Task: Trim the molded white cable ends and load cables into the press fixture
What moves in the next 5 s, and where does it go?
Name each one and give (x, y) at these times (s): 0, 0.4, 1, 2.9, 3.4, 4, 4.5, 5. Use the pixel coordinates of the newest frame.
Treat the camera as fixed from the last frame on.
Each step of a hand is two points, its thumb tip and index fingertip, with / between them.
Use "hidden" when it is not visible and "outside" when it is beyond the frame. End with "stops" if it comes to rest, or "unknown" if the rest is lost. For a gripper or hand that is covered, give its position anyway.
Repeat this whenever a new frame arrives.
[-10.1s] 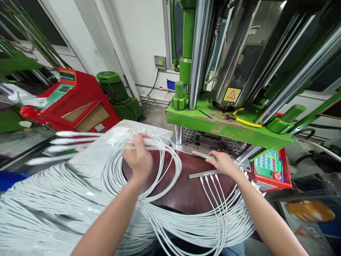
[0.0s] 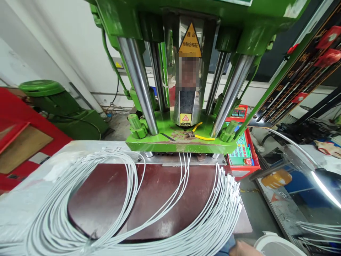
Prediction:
small bunch of white cables: (173, 197) (173, 197) (148, 180) (166, 186) stops
large bundle of white cables: (192, 235) (192, 235) (192, 235) (149, 221) (174, 208) (151, 229) (171, 220) (175, 222)
right hand: outside (200, 176)/(197, 190) (177, 168)/(181, 179) (193, 225)/(186, 209) (221, 210)/(215, 184) outside (234, 224)/(232, 209) (210, 188)/(211, 187)

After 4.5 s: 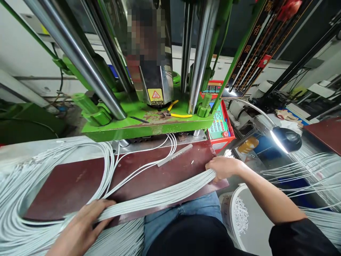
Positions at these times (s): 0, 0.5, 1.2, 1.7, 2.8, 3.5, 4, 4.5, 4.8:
gray metal fixture bar: (175, 155) (175, 155) (175, 155) (175, 155) (175, 155) (175, 155) (175, 155) (172, 158) (170, 150)
large bundle of white cables: (160, 197) (166, 197) (174, 190) (165, 199) (154, 203) stops
small bunch of white cables: hidden hidden hidden (201, 182) (201, 204) (210, 198) (201, 203) (182, 204) (184, 201)
left hand: (110, 217)/(112, 205) (138, 213)/(138, 196) (151, 191)/(149, 201) (145, 213)/(147, 202) unknown
right hand: (214, 184)/(212, 174) (193, 162)/(193, 161) (222, 213)/(209, 207) (190, 174)/(180, 186) (212, 159)/(205, 172) (212, 151)/(198, 148) (185, 164)/(180, 167) (174, 159)/(174, 156) (171, 151)/(167, 146)

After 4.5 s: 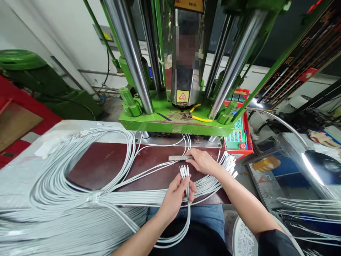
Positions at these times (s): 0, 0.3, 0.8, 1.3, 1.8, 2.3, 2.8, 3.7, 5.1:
gray metal fixture bar: (185, 158) (185, 150) (192, 157) (190, 156) (192, 154) (190, 157) (192, 157) (191, 158) (191, 148)
small bunch of white cables: (189, 206) (191, 203) (191, 201) (194, 201) (193, 204) (194, 204) (194, 205) (195, 205) (195, 198)
left hand: (189, 175)/(192, 178) (192, 174)/(194, 180) (196, 170)/(196, 176) (199, 168)/(198, 174) (195, 169)/(193, 175) (196, 169)/(194, 174) (189, 171)/(187, 177) (191, 168)/(188, 173) (198, 182)/(202, 188)
right hand: (187, 159)/(187, 156) (186, 151)/(183, 146) (190, 153)/(183, 149) (189, 155)/(182, 150) (192, 154)/(185, 150) (190, 157)/(183, 152) (192, 157)/(185, 152) (191, 157)/(184, 153) (194, 149)/(189, 145)

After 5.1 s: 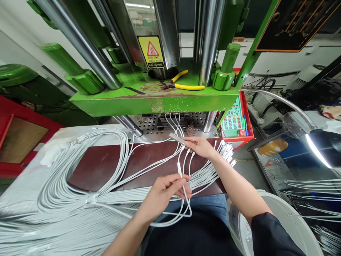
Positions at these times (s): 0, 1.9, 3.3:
gray metal fixture bar: (183, 142) (181, 151) (179, 151)
small bunch of white cables: (186, 193) (186, 202) (182, 195)
right hand: (185, 143)/(181, 139) (184, 150)/(180, 147) (180, 151)/(176, 148)

